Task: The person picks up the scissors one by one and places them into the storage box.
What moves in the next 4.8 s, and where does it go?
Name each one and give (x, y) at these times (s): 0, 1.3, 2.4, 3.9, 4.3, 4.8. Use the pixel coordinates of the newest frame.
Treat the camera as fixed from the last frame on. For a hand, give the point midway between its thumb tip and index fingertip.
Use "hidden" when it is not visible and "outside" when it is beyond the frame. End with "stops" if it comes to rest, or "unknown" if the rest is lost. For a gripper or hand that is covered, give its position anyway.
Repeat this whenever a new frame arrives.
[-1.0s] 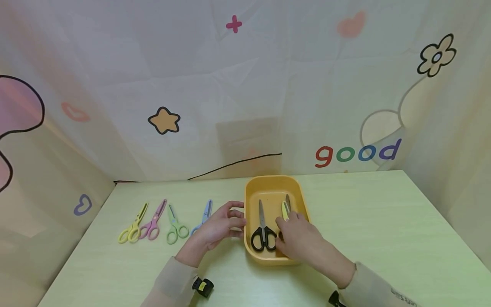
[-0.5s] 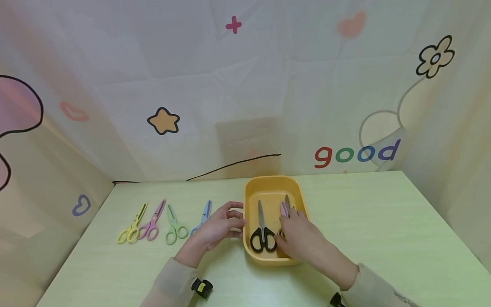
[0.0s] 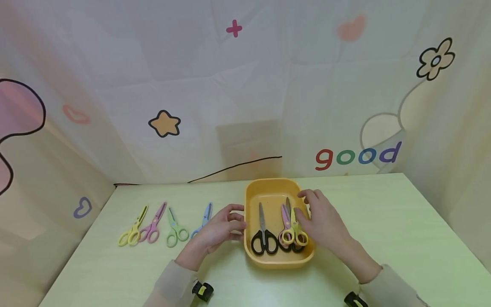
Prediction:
blue scissors: (205, 224) (205, 224) (206, 219) (212, 217) (216, 210) (225, 201)
left hand: (249, 212) (248, 214) (219, 228) (224, 228) (227, 218) (238, 211)
right hand: (296, 201) (304, 209) stops

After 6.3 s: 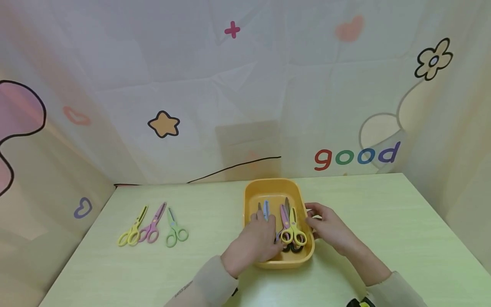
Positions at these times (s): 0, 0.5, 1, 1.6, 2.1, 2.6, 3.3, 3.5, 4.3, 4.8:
green scissors: (175, 229) (175, 229) (175, 229) (175, 229) (175, 229) (175, 229) (172, 218) (173, 218) (194, 218) (212, 215)
left hand: (277, 227) (275, 229) (274, 225) (267, 213) (243, 212) (221, 218) (199, 222) (197, 225) (209, 226) (223, 226)

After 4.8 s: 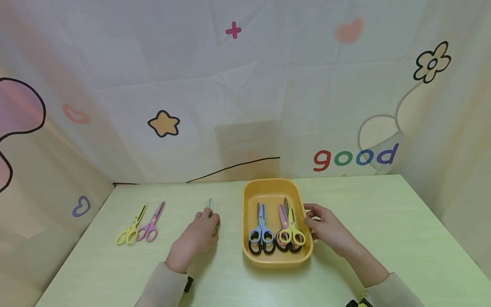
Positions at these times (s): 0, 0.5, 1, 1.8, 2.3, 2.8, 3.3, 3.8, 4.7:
green scissors: (211, 215) (210, 217) (210, 216) (211, 217) (214, 204) (225, 198) (248, 197) (263, 207) (260, 215)
left hand: (222, 226) (222, 224) (220, 224) (224, 227) (228, 213) (238, 208) (259, 210) (273, 217) (271, 226)

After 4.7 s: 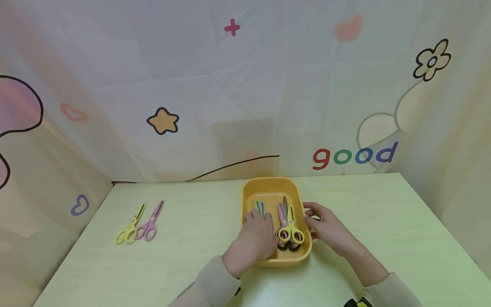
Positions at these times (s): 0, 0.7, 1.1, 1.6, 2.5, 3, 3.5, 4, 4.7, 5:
green scissors: (259, 214) (254, 214) (256, 224) stops
pink scissors: (150, 223) (150, 223) (150, 223) (150, 223) (150, 223) (150, 223) (154, 216) (155, 217) (171, 215) (181, 214)
left hand: (270, 225) (273, 224) (273, 225) (255, 214) (219, 215) (196, 218) (183, 217) (180, 219) (195, 220) (202, 220)

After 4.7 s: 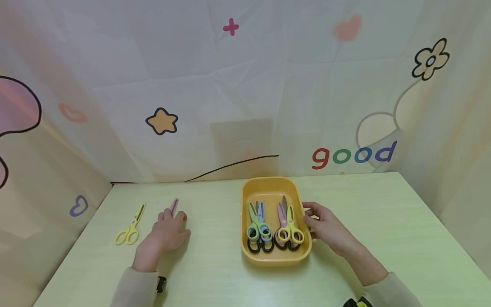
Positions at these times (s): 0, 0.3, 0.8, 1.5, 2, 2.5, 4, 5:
pink scissors: (170, 215) (180, 215) (179, 216) (180, 216) (184, 214) (193, 207) (239, 196) (263, 206)
left hand: (194, 221) (201, 220) (194, 221) (192, 224) (197, 221) (206, 214) (251, 208) (271, 216)

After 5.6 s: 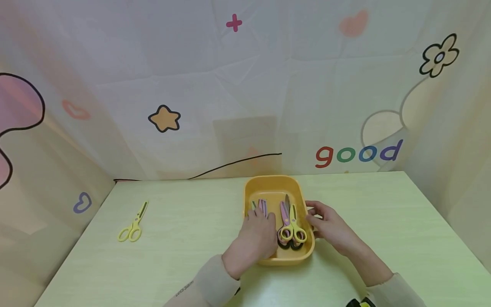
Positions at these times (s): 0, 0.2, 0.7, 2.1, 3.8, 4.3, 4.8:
yellow scissors with dark blade: (134, 224) (134, 224) (134, 224) (134, 224) hidden (172, 213) (181, 213)
left hand: (272, 223) (273, 222) (273, 218) (192, 207) unknown

